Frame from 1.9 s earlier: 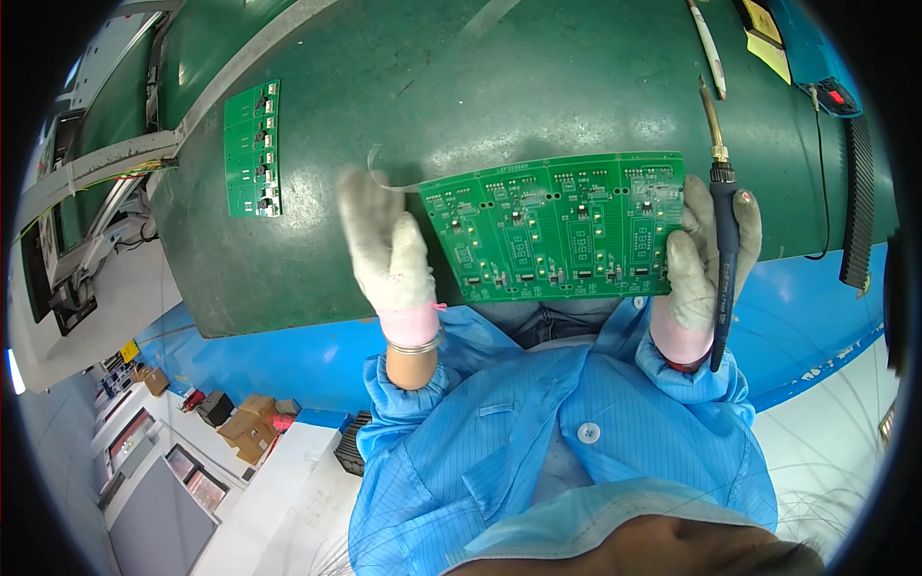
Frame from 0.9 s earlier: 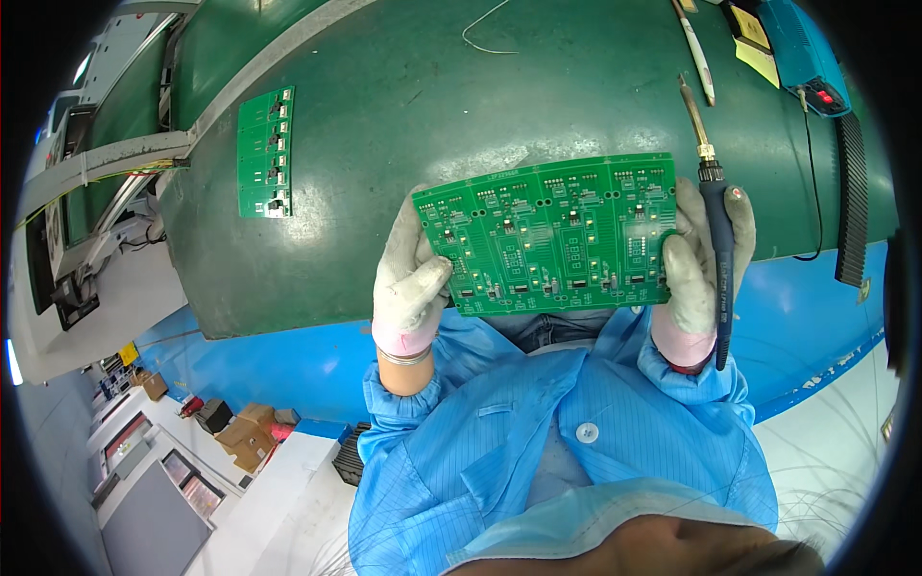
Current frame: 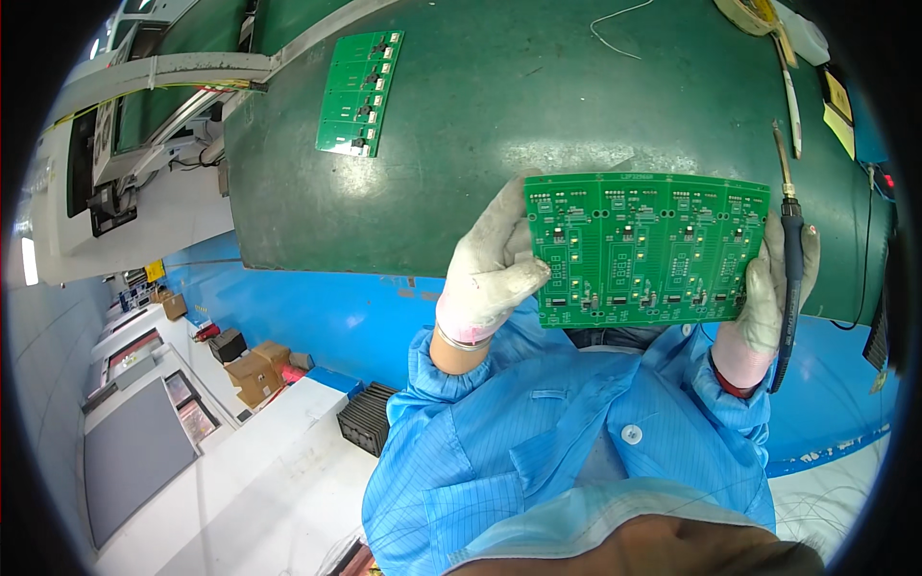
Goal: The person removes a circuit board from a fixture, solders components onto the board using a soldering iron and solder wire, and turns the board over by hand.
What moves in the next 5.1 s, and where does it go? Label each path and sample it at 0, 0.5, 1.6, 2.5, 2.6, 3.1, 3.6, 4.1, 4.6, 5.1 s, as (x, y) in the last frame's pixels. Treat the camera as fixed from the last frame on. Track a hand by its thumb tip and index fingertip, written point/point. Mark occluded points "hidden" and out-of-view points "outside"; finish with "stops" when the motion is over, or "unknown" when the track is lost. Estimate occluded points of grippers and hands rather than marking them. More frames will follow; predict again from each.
left hand: (551, 275)/(531, 175) (547, 282)/(530, 179) (529, 272)/(525, 173) (522, 253)/(517, 163) (519, 249)/(514, 163) (522, 246)/(512, 159) (521, 249)/(509, 161) (515, 264)/(487, 172) (527, 233)/(530, 255) (548, 253)/(542, 256)
right hand: (758, 271)/(799, 224) (763, 272)/(805, 226) (767, 306)/(824, 250) (752, 325)/(825, 246) (753, 313)/(821, 245) (744, 332)/(822, 244) (754, 323)/(823, 243) (754, 308)/(814, 234) (737, 264)/(798, 222) (735, 267)/(795, 226)

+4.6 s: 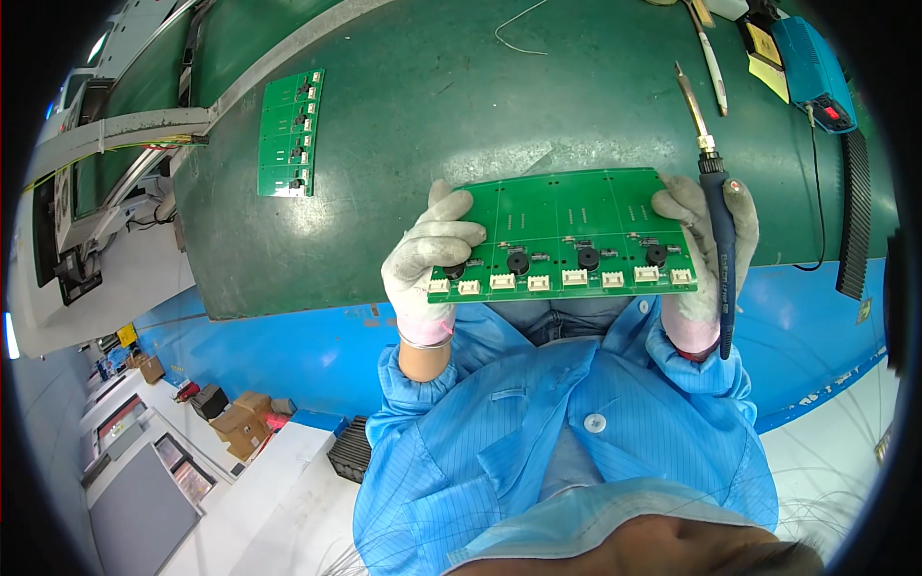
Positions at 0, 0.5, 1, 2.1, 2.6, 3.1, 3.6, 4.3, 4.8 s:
green circuit board panel: (562, 235) (557, 230) (558, 223) (574, 195) (382, 91) (540, 102) (551, 113) (555, 115) (543, 112)
soldering iron: (716, 200) (717, 196) (721, 192) (719, 172) (740, 194) (826, 139) hidden (797, 47) (800, 42)
left hand: (454, 244)/(463, 264) (477, 259)/(474, 263) (482, 244)/(479, 246) (505, 211)/(507, 196) (362, 163)/(351, 152) (464, 151)/(455, 134) (470, 160)/(461, 139) (477, 161)/(471, 141) (465, 159)/(459, 141)
right hand: (671, 231)/(727, 176) (670, 234)/(724, 179) (685, 232)/(734, 176) (697, 194)/(709, 148) (735, 192)/(735, 154) (820, 126)/(816, 102) unknown

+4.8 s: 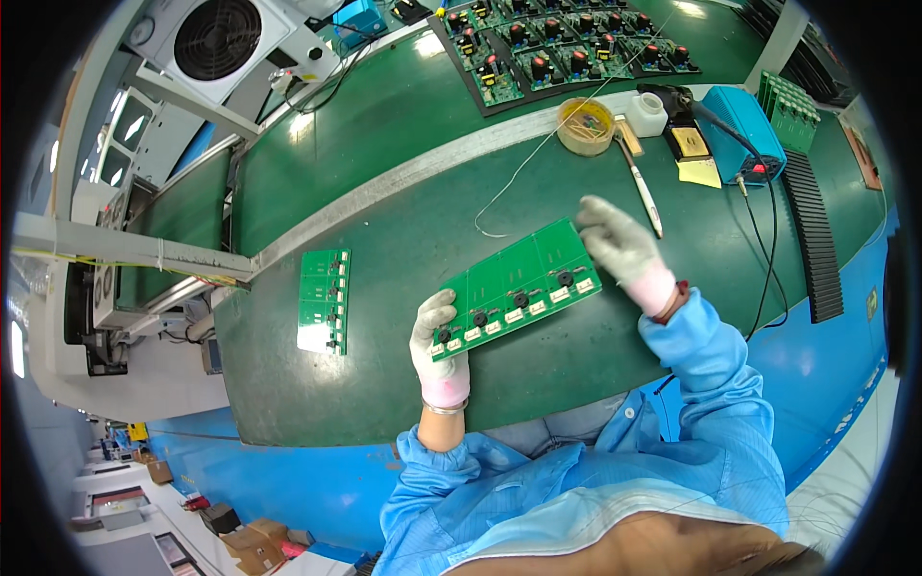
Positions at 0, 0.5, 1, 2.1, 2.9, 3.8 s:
green circuit board panel: (513, 288) (357, 276) (359, 272) (533, 266) (525, 281) (529, 283)
left hand: (460, 333)/(455, 318) (383, 329)/(382, 307) (380, 330)/(376, 313) (339, 320)/(312, 315) (470, 309)/(451, 272) (486, 319)/(482, 296)
right hand: (590, 242)/(588, 204) (576, 301)/(562, 261) (576, 305)/(559, 264) (585, 277)/(582, 255) (577, 275)/(578, 256) (577, 273)/(574, 247)

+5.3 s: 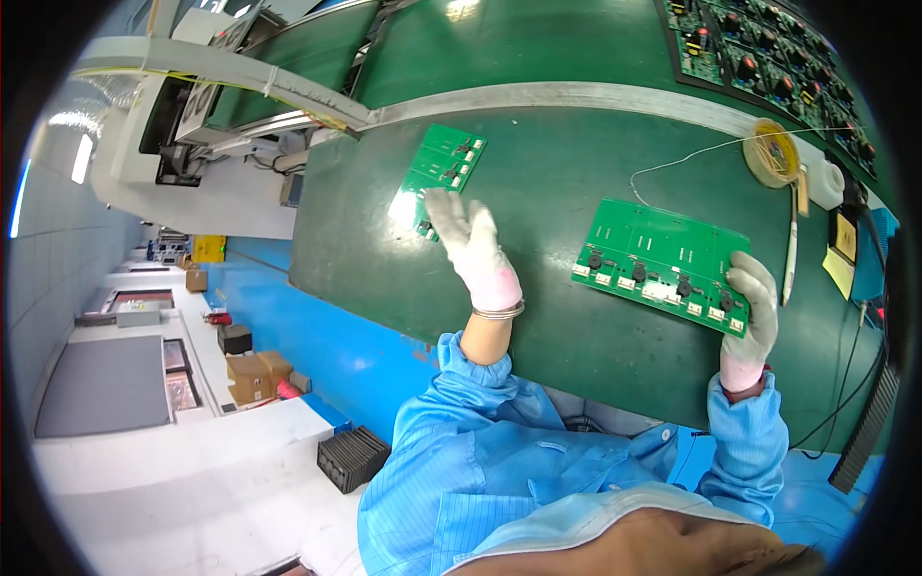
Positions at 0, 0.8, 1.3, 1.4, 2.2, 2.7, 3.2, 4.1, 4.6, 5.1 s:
green circuit board panel: (663, 264) (680, 246) (682, 248) (679, 248) (692, 251) (670, 260) (676, 260) (675, 270) (674, 273) (667, 290)
left hand: (500, 210)/(459, 181) (617, 260)/(615, 213) (613, 272)/(619, 231) (607, 269)/(613, 227) (592, 237)/(588, 187) (602, 254)/(576, 188) (615, 272)/(618, 234) (610, 269)/(619, 235) (604, 270)/(616, 243) (596, 285)/(606, 270)
right hand: (716, 302)/(727, 280) (727, 289)/(738, 266) (726, 291)/(736, 270) (723, 289)/(733, 269) (742, 295)/(759, 281) (719, 293)/(730, 281) (729, 289)/(738, 272) (734, 305)/(743, 280) (736, 305)/(745, 280) (748, 292)/(732, 280)

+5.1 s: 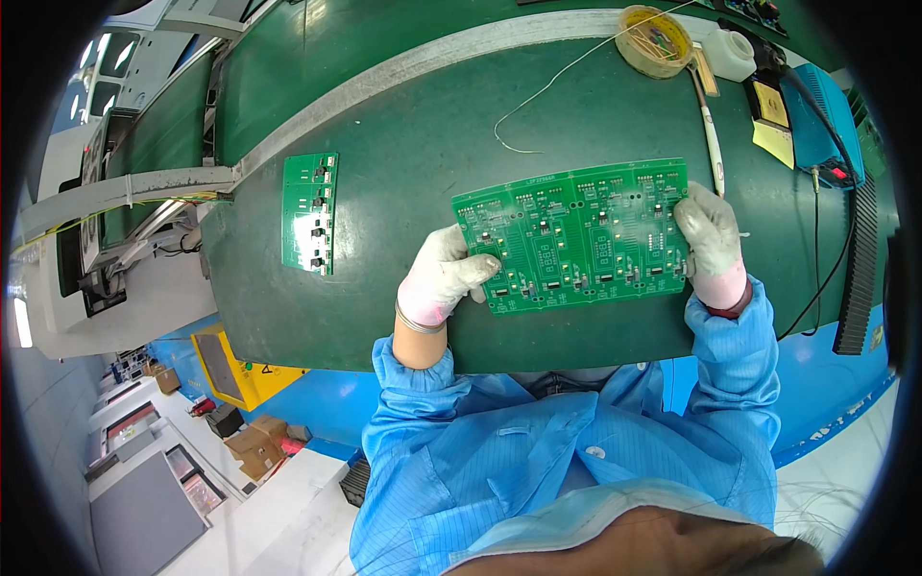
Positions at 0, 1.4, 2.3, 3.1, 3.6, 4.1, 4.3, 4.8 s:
green circuit board panel: (576, 238) (580, 245) (580, 242) (641, 245) hidden hidden (871, 195) (866, 173)
left hand: (493, 264)/(502, 239) (490, 271)/(500, 247) (501, 277)/(510, 246) (608, 333)/(634, 321) (614, 528)/(624, 538) (227, 296)/(222, 241) (359, 315)/(349, 287) (391, 346)/(384, 327)
right hand: (673, 206)/(650, 196) (690, 228)/(650, 206) (690, 204)/(650, 181) (684, 249)/(665, 215) (873, 380)/(880, 365) unknown

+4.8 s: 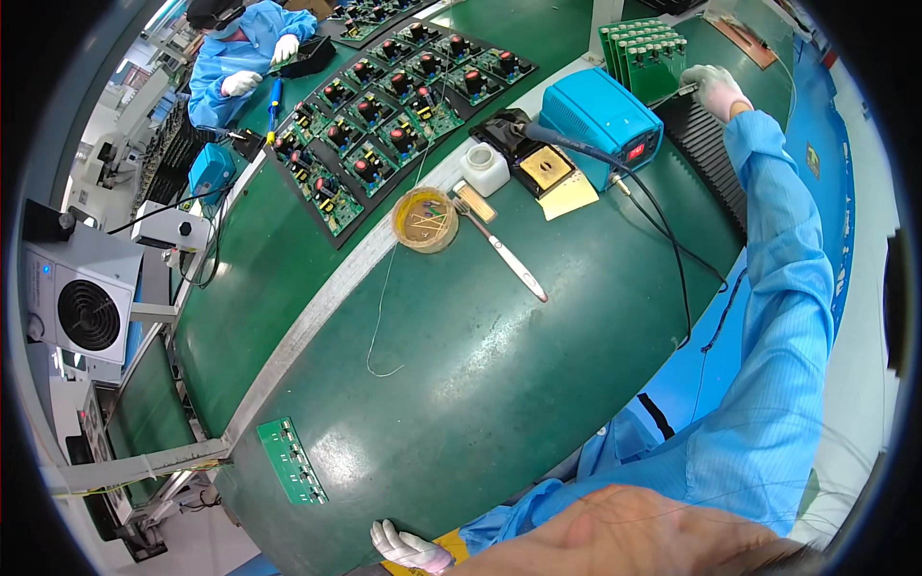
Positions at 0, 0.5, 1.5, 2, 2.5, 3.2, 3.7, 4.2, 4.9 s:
green circuit board panel: (674, 95) (656, 79) hidden hidden hidden hidden hidden hidden hidden
green circuit board panel: (291, 461) (291, 461) (291, 461) (291, 461) (292, 449) (347, 444) (342, 453) (397, 427) (432, 432)
left hand: (400, 531)/(386, 520) (400, 535)/(387, 524) (411, 526)/(396, 517) (331, 504)/(299, 501) (309, 442)/(300, 441) (360, 497)/(329, 493) (367, 505)/(339, 496) (394, 477)/(371, 469) (437, 483)/(415, 474)
right hand: (701, 91)/(687, 85) (679, 65)/(649, 22) unknown

